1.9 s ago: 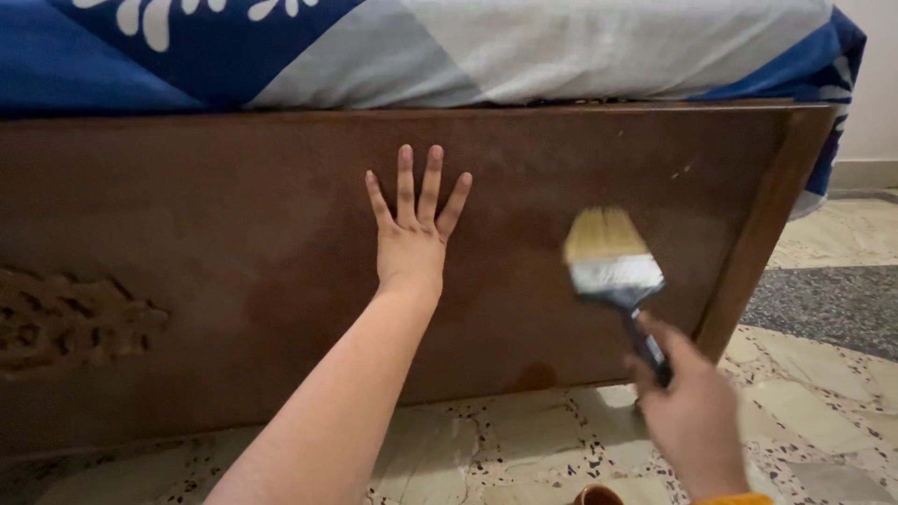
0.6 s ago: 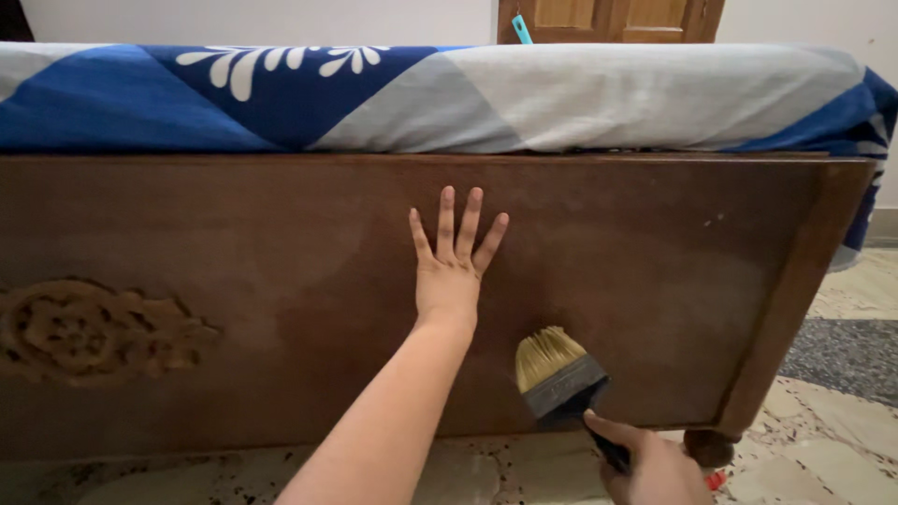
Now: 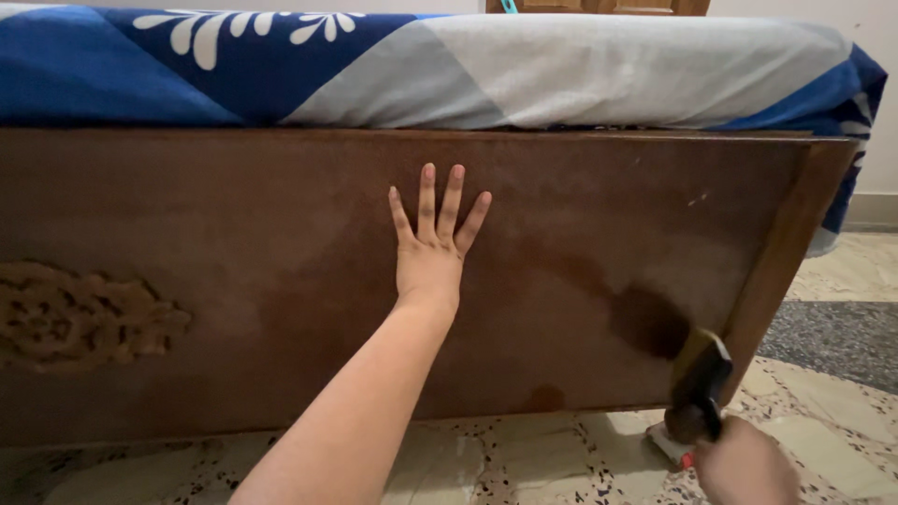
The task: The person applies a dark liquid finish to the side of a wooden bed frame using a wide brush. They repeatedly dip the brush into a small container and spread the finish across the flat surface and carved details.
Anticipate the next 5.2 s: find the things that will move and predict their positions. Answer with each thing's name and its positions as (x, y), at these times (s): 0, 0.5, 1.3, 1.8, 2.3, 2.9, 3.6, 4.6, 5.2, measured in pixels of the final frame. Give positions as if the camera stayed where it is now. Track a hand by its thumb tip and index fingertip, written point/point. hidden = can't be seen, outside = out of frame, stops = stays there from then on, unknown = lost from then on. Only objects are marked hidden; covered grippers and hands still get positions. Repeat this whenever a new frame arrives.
wide paintbrush with dark handle: (700, 383) (486, 370) (637, 353) (495, 419) (573, 321) (528, 374) (516, 394) (512, 416) (513, 396)
right hand: (690, 424)/(711, 434) (527, 462)/(518, 399) (620, 422)/(648, 383) (525, 482)/(521, 451) (591, 415)/(596, 340) (551, 480)/(542, 394) (522, 488)/(526, 417) (511, 501)/(520, 432) (563, 463)/(542, 419)

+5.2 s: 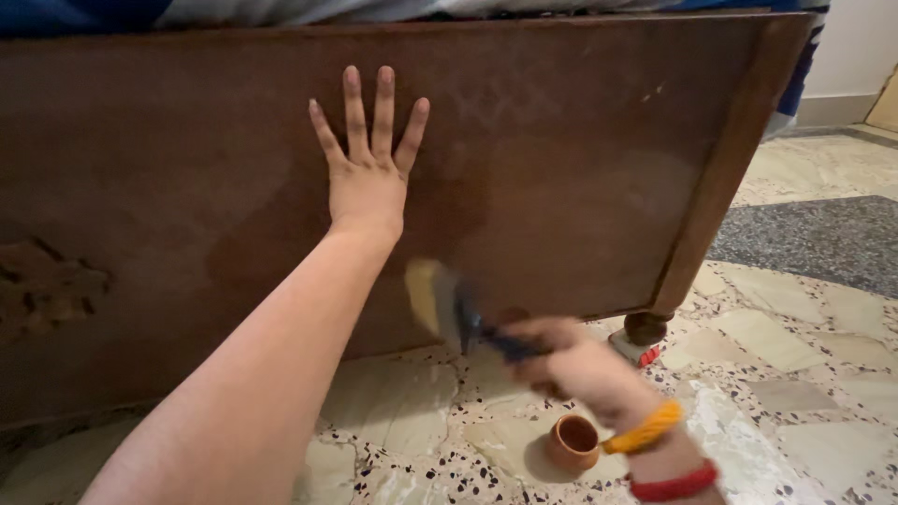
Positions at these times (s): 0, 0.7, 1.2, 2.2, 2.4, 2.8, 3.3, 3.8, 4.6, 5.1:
wide paintbrush with dark handle: (466, 317) (650, 214) (480, 245) (520, 290) (458, 273) (646, 248) (471, 282) (671, 259) (555, 246) (605, 284)
right hand: (518, 375)/(497, 336) (640, 269)/(643, 248) (528, 327)/(510, 272) (508, 329)/(515, 296) (525, 336)/(493, 291) (650, 278)/(650, 256) (541, 339)/(500, 293) (647, 282)/(656, 263) (619, 295)/(610, 260) (554, 310)/(560, 278)

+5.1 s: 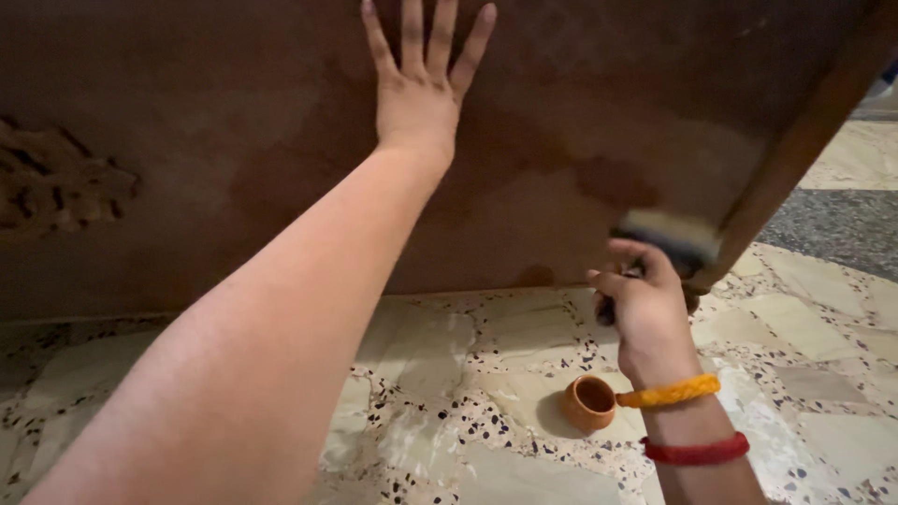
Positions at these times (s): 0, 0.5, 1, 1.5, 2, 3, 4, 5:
wide paintbrush with dark handle: (662, 252) (634, 176) (655, 200) (641, 158) (601, 199) (611, 214) (621, 239) (563, 289)
left hand: (402, 100)/(490, 3) (397, 110)/(491, 6) (397, 105)/(493, 5) (406, 106)/(492, 2) (410, 104)/(493, 4) (418, 137)/(480, 16) (401, 130)/(475, 36) (424, 165)/(485, 49)
right hand: (600, 275)/(610, 242) (621, 273)/(688, 176) (627, 255)/(643, 224) (616, 274)/(662, 172) (591, 275)/(598, 183) (593, 260)/(625, 186) (603, 262)/(630, 216) (578, 311)/(576, 266)

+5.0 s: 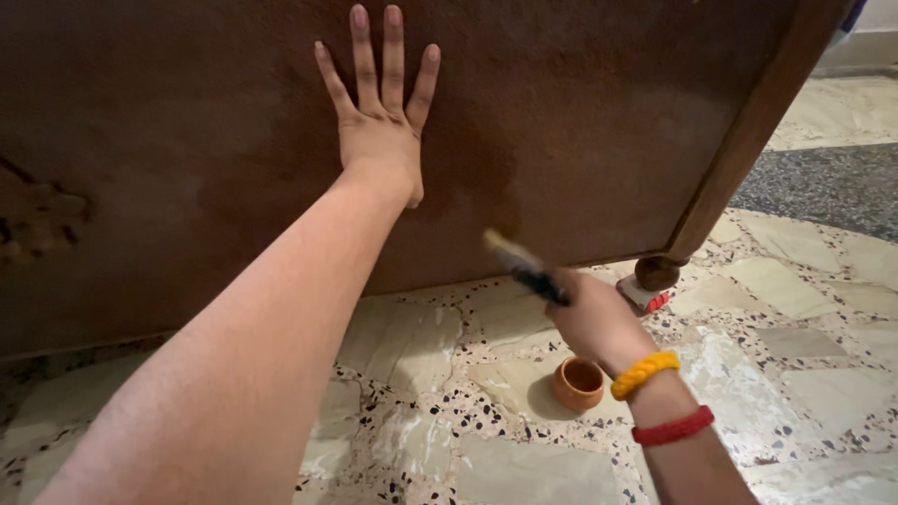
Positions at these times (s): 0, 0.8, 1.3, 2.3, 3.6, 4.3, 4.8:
wide paintbrush with dark handle: (533, 276) (612, 181) (614, 216) (651, 164) (643, 166) (555, 201) (590, 249)
left hand: (382, 164)/(431, 41) (424, 188)/(427, 39) (421, 189)/(425, 41) (422, 184)/(428, 40) (411, 174)/(428, 39) (419, 183)/(427, 38) (418, 183)/(430, 43)
right hand: (549, 297)/(544, 252) (584, 216)/(641, 142) (572, 226)/(606, 185) (618, 191)/(691, 119) (618, 193)/(699, 132) (543, 231)/(561, 212) (581, 262)/(594, 277)

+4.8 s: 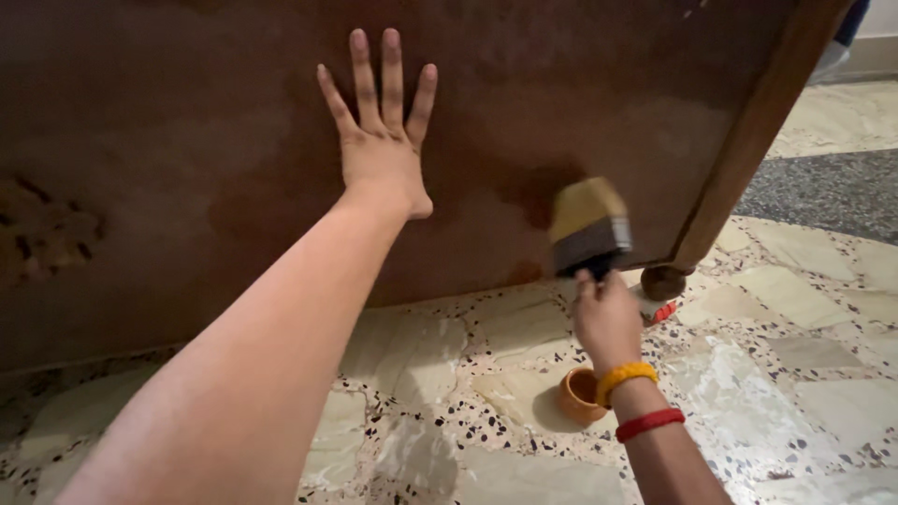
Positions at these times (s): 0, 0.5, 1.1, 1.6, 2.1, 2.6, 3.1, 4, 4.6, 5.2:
wide paintbrush with dark handle: (593, 260) (541, 278) (597, 285) (525, 317) (640, 292) (678, 280) (562, 297) (516, 296) (711, 276) (607, 285)
right hand: (584, 273)/(598, 287) (523, 310)/(525, 293) (604, 297)/(601, 296) (513, 347)/(522, 330) (632, 302)/(631, 300) (659, 296)/(660, 290) (538, 328)/(550, 312) (541, 314)/(525, 299) (683, 293)/(688, 288) (597, 308)/(605, 282)

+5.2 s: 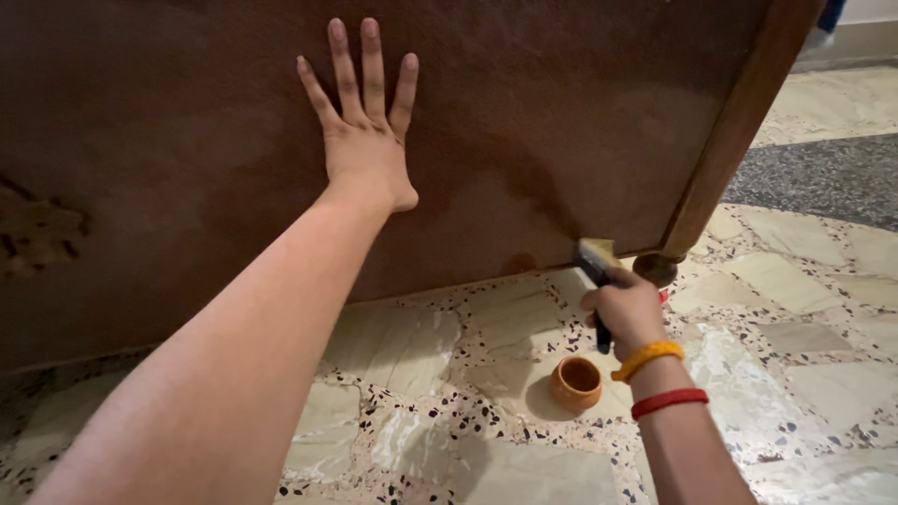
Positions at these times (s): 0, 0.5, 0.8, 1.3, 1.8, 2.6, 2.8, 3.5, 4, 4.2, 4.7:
wide paintbrush with dark handle: (596, 274) (491, 313) (447, 306) (590, 268) (649, 277) (441, 260) (336, 299) (60, 331) (403, 324) (315, 325) (186, 348)
left hand: (394, 178)/(408, 49) (400, 183)/(408, 48) (417, 215)/(418, 91) (412, 218)/(415, 104) (416, 221)/(419, 106) (431, 350)/(413, 375) (342, 304)/(366, 299) (121, 345)/(50, 341) (409, 347)/(406, 337) (328, 333)/(329, 329) (216, 353)/(213, 348)
right hand: (586, 297)/(595, 271) (489, 352)/(485, 304) (457, 348)/(442, 297) (609, 282)/(605, 277) (624, 290)/(653, 282) (449, 334)/(472, 264) (379, 410)/(369, 295) (581, 305)/(590, 254) (592, 303)/(601, 263) (593, 301)/(600, 265) (593, 293)/(595, 267)

